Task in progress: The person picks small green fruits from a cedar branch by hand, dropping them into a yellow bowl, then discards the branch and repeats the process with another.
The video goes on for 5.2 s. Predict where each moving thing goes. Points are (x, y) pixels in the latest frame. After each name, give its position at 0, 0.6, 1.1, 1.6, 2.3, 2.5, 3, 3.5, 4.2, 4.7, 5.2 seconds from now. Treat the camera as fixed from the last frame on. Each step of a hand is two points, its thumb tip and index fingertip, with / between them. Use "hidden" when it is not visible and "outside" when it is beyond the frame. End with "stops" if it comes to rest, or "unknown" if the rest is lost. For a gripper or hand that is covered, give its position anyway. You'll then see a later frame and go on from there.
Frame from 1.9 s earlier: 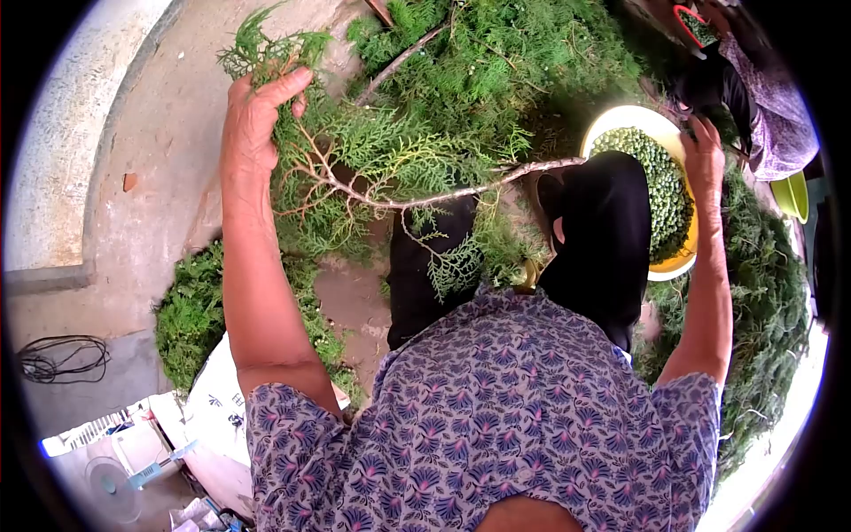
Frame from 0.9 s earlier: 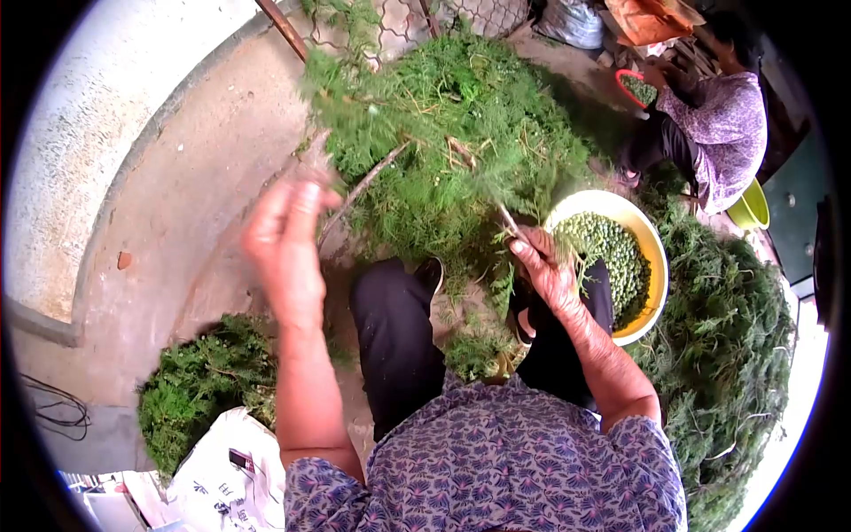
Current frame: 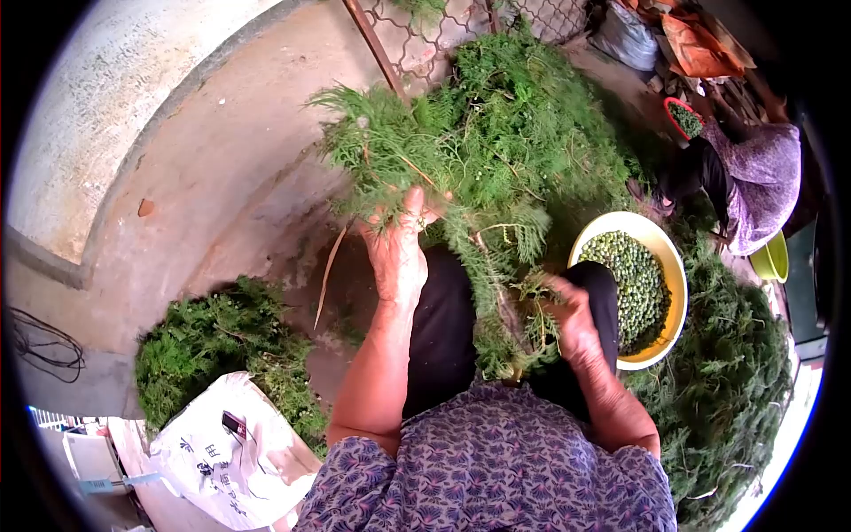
large forked cedar branch: (452, 199) (494, 211) (465, 220) (436, 198) (466, 189) (481, 183) (490, 167) (485, 222) (509, 222) (516, 233) (522, 236)
left hand: (418, 195)/(394, 183) (492, 221)/(485, 225) (400, 187)/(423, 175) (340, 175)/(365, 156) (456, 204)/(467, 197) (468, 213)/(485, 211) (401, 151)/(400, 124) (345, 122)/(353, 119) (381, 128)/(387, 121) (506, 161)/(482, 149) (504, 164)/(502, 149)
right hand: (536, 301)/(534, 283) (494, 218)/(487, 199) (645, 248)/(656, 227) (507, 359)/(502, 335) (549, 323)/(556, 306) (566, 322)/(568, 316) (598, 315)/(605, 305) (633, 311)/(639, 301) (652, 320)/(659, 310) (660, 330)/(665, 323) (653, 334)/(660, 324)

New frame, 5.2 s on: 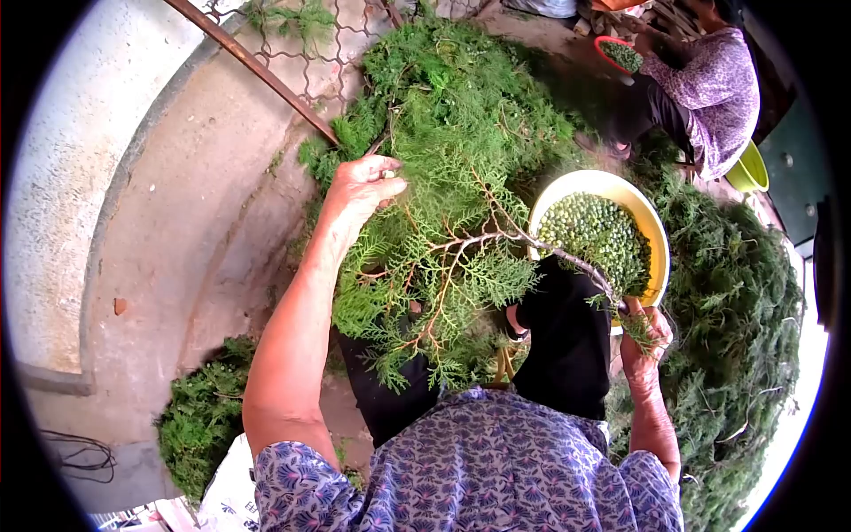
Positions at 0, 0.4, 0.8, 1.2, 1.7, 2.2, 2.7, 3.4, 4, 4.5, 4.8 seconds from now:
large forked cedar branch: (452, 246) (446, 248) (450, 261) (492, 277) (713, 198) hidden hidden hidden hidden hidden hidden
clump of loose cedar foliage: hidden hidden hidden hidden hidden hidden hidden (514, 179) (465, 190) stops
left hand: (403, 184)/(400, 166) (365, 169)/(366, 173) (313, 171)/(317, 186) (617, 211)/(611, 167) (535, 242)/(537, 227) (474, 226)/(475, 215) (382, 182)/(384, 176) (363, 178)/(360, 183) (376, 177)/(375, 179) (428, 228)/(435, 238) (420, 275)/(428, 294)
right hand: (623, 310)/(629, 300) (616, 314)/(620, 305) (608, 336)/(615, 320) (597, 355)/(603, 332) (686, 380)/(680, 380) (709, 346)/(708, 338) (533, 226)/(527, 226) (514, 185)/(516, 163) (462, 202)/(467, 203) (491, 178)/(496, 183) (567, 177)/(573, 186)

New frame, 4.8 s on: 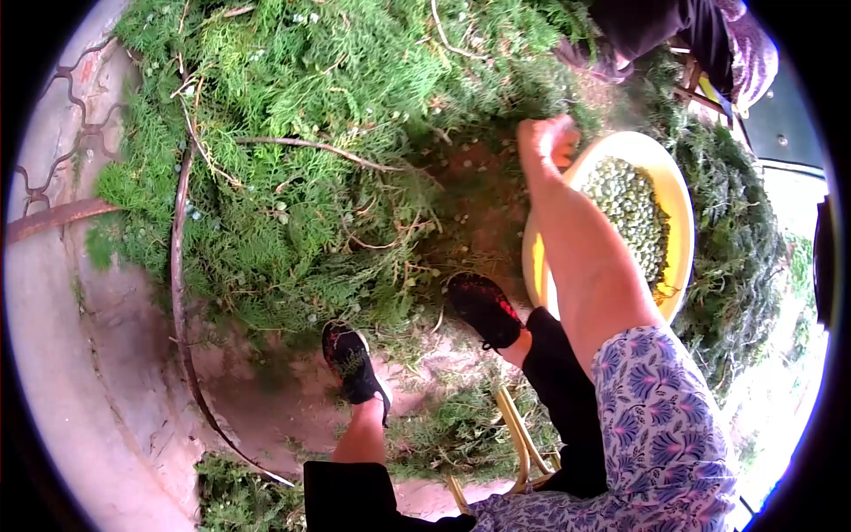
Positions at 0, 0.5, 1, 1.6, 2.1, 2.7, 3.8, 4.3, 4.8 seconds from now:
small cedar sprig: hidden hidden hidden hidden (400, 238) (287, 317) outside (745, 325) hidden
cedar branch with green fruits: hidden (525, 131) (420, 200) (371, 261) stops
left hand: (358, 349)/(376, 351) (327, 438)/(339, 402) outside outside outside outside outside outside outside
right hand: (554, 120)/(564, 134) (493, 166)/(505, 158) (328, 231)/(365, 232) (416, 261)/(420, 252) (396, 224)/(399, 222) (312, 261)/(321, 243) outside (737, 346)/(745, 337) (591, 190)/(574, 141)

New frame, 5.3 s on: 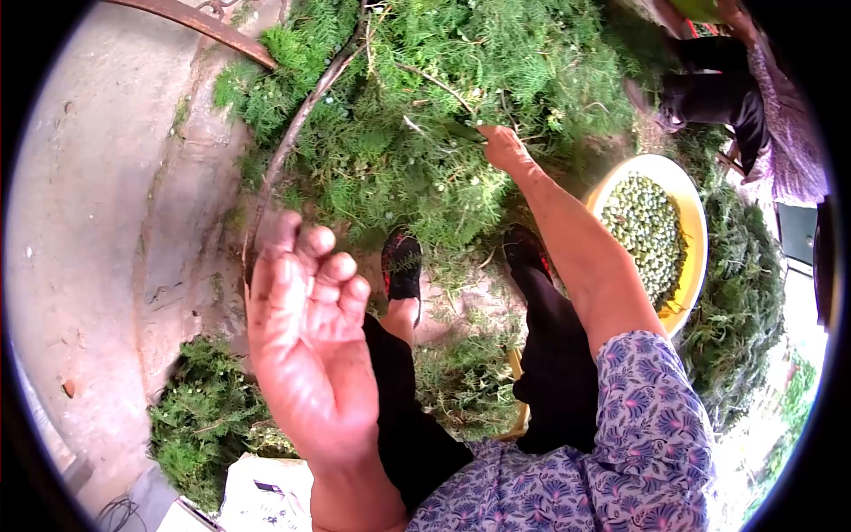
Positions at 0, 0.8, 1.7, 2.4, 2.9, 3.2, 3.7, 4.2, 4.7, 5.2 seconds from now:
cedar branch with green fruits: (472, 140) (483, 59) (567, 303) (507, 215) (504, 172) (392, 149) (427, 142) (459, 141) (444, 207) (476, 180)
handful of small green fruits: hidden hidden hidden hidden hidden hidden (570, 259) (564, 272) (557, 284) (630, 313)
left hand: (276, 267)/(292, 221) (243, 268)/(246, 242) (286, 318)/(364, 307) (489, 312)/(500, 287) (499, 279)/(507, 260) (435, 251)/(447, 257) (434, 246)/(476, 228) (467, 259)/(498, 243) (475, 243)/(474, 240) (523, 267)/(514, 243)
right hand: (487, 142)/(476, 129) (489, 63)/(481, 53) (559, 211)/(528, 215) (631, 260)/(625, 221) (527, 271)/(533, 228) (597, 208)/(573, 181) (511, 284)/(517, 253) (504, 268)/(519, 219) (519, 305)/(527, 274) (622, 288)/(621, 239)

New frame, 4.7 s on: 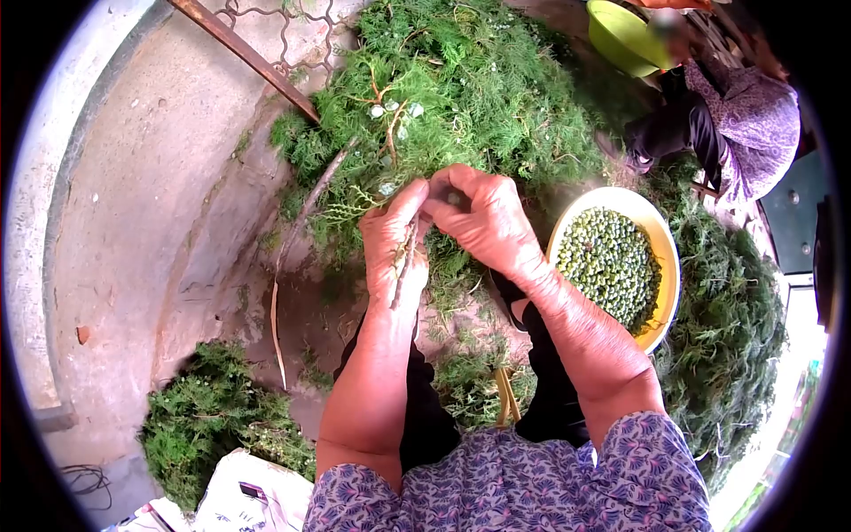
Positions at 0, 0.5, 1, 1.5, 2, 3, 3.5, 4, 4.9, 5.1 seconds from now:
cedar branch with green fruits: (396, 153) (402, 140) (434, 142) (433, 139) (463, 142) (433, 136) (411, 143) (393, 143) (410, 137) (408, 137)
handful of small green fruits: (453, 198) (478, 193) (489, 188) (500, 182) hidden hidden (496, 198) (519, 157) (498, 158) (493, 158)
left hand: (417, 183)/(417, 183) (433, 186)/(430, 179) (446, 205)/(448, 204) (454, 197)/(448, 188) (438, 206)/(442, 196) (439, 184)/(441, 177) (421, 180)/(421, 184) (404, 180)/(414, 179) (409, 186)/(412, 175) (407, 188)/(410, 177)
right hand: (435, 205)/(439, 194) (465, 178)/(458, 159) (442, 201)/(432, 187) (494, 136)/(474, 141) (459, 188)/(451, 170) (458, 185)/(455, 185) (473, 161)/(462, 163) (529, 119)/(507, 127) (484, 146)/(490, 134) (468, 170)/(478, 151)

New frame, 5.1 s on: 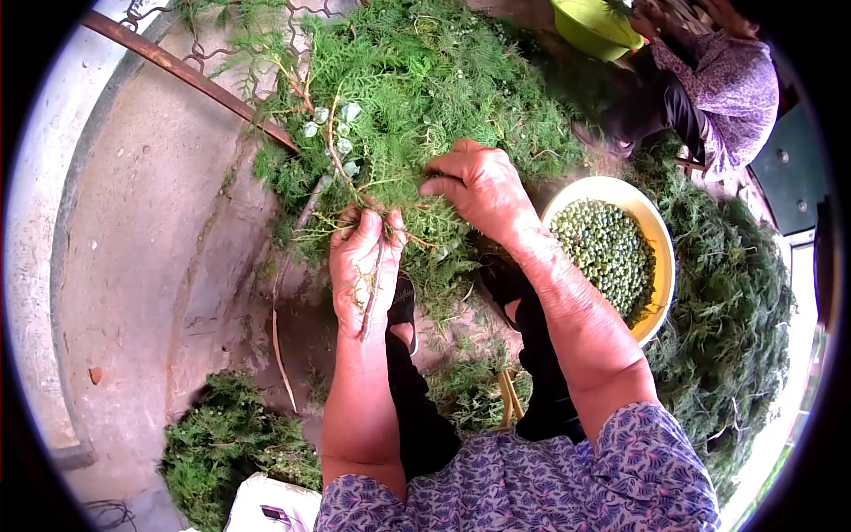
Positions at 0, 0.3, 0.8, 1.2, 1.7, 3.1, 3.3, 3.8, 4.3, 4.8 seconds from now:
cedar branch with green fruits: (362, 166) (360, 163) (364, 163) (363, 161) (362, 163) (318, 182) (318, 182) (335, 178) (340, 176) (347, 173)
handful of small green fruits: (446, 173) (439, 174) (438, 179) (436, 183) hidden (481, 182) (473, 188) (453, 201) (450, 201) hidden
left hand: (366, 215)/(368, 203) (367, 216)/(371, 204) (374, 218)/(379, 206) (376, 219)/(383, 209) (375, 223)/(384, 215) (309, 221)/(320, 205) (309, 226)/(320, 208) (323, 222)/(334, 208) (328, 220)/(339, 208) (335, 219)/(347, 210)
right hand: (423, 189)/(433, 168) (422, 192)/(428, 166) (426, 198)/(427, 169) (420, 204)/(426, 172) (427, 184)/(431, 167) (468, 141)/(464, 157) (439, 160)/(432, 174) (449, 145)/(412, 169) (451, 133)/(420, 178) (439, 140)/(423, 178)

